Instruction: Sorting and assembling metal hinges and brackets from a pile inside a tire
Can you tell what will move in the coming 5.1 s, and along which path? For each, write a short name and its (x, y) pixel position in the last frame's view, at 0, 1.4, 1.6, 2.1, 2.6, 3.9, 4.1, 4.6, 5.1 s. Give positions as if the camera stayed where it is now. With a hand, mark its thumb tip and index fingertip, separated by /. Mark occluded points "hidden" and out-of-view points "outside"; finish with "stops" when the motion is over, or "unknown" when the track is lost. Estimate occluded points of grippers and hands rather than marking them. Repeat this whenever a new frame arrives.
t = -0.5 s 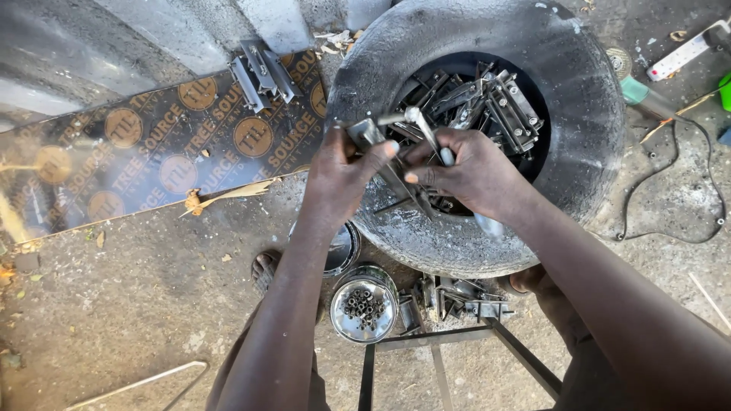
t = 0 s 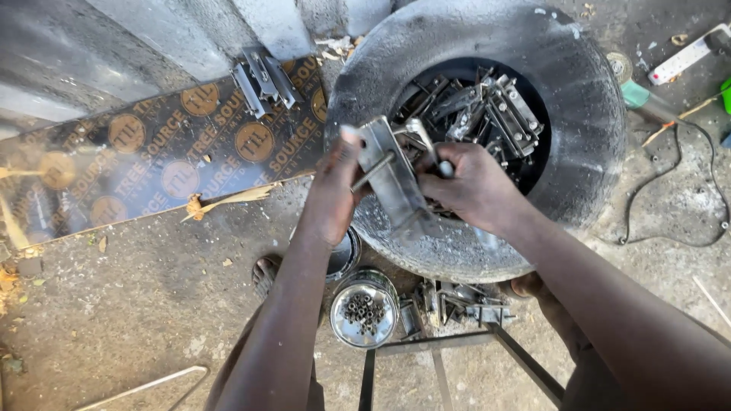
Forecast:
steel angle bracket with welded hinge: (395, 177) (377, 175) (378, 169) (388, 177) (346, 164) (390, 154) (382, 155) (401, 185) (325, 144)
flat metal bar with two long bolts: (425, 154) (400, 173) (415, 152) (416, 144) (421, 155) (424, 164) (454, 117) (497, 110) (461, 196)
long silver metal hand tool: (469, 208) (436, 207) (447, 195) (450, 194) (475, 218) (454, 232) (480, 182) (462, 208) (450, 226)
left hand: (352, 125)/(367, 134) (362, 139)/(355, 145) (371, 141)/(356, 145) (372, 147)/(376, 150) (291, 133)/(306, 129) (377, 146)/(392, 158) (368, 154)/(381, 165) (395, 183)/(395, 190) (306, 134)/(308, 141)
right hand: (419, 185)/(422, 183) (380, 190)/(393, 191) (391, 178)/(399, 176) (387, 169)/(404, 168) (390, 174)/(404, 167) (411, 171)/(392, 164) (445, 127)/(429, 122) (475, 115)/(488, 128) (424, 190)/(417, 196)

